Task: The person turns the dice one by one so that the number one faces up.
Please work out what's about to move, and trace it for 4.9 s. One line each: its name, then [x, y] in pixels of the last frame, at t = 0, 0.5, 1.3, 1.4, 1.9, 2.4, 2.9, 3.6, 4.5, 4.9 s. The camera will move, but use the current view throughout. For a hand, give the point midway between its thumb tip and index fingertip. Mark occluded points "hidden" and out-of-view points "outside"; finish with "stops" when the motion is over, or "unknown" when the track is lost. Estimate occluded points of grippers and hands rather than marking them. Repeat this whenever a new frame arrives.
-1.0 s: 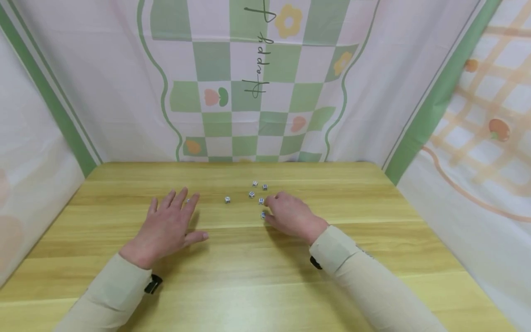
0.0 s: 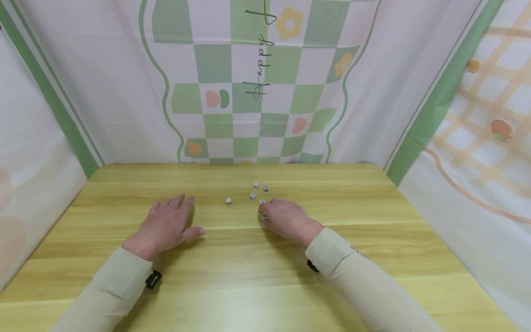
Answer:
small white die: [265, 218] [266, 218] [270, 220] [272, 218] [275, 217] [284, 215] stops
right hand: [274, 218] [276, 221] [282, 221] [282, 221] [285, 219] [291, 217] stops

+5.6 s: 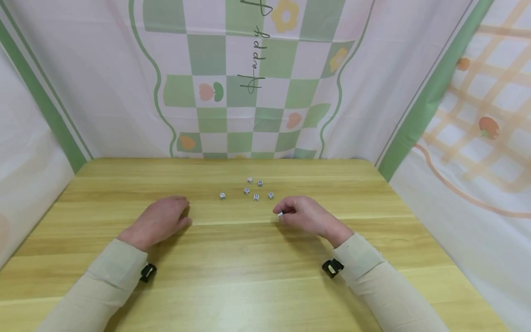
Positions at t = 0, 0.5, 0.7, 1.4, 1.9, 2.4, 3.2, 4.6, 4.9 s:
small white die: [280, 214] [277, 213] [275, 213] [272, 212] stops
right hand: [288, 215] [284, 215] [283, 215] [280, 214] [278, 213] stops

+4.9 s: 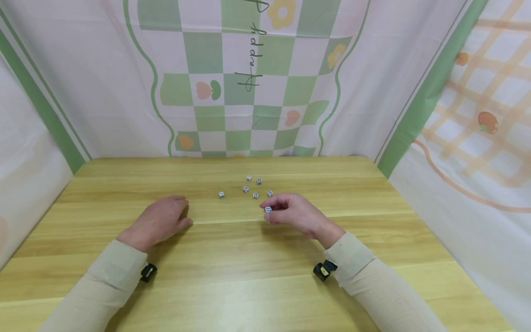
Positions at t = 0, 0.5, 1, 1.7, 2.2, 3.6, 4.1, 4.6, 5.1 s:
small white die: [268, 209] [267, 211] [266, 211] [268, 211] [268, 211] [294, 205] [299, 206] [303, 207] [302, 210]
right hand: [274, 212] [275, 213] [275, 215] [276, 213] [277, 214] [303, 208] [310, 209] [313, 211] [312, 213]

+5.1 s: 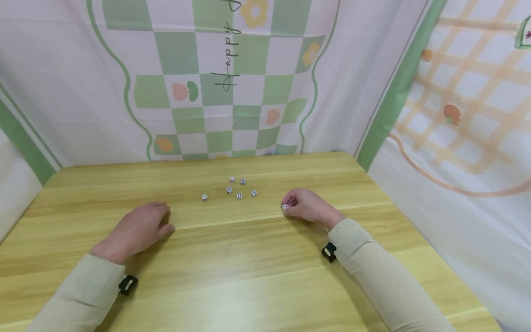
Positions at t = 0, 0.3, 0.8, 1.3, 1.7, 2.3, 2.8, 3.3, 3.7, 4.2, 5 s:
left hand: [183, 224] [183, 222] [182, 221] [182, 220] [178, 215] [178, 211] [178, 209] [179, 208] [178, 209] [179, 211] [189, 212]

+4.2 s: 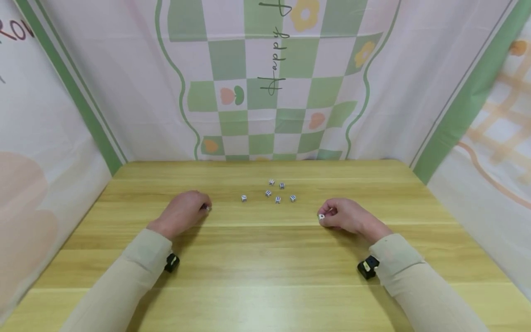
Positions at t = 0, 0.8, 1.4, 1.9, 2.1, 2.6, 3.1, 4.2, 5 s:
left hand: [220, 209] [230, 211] stops

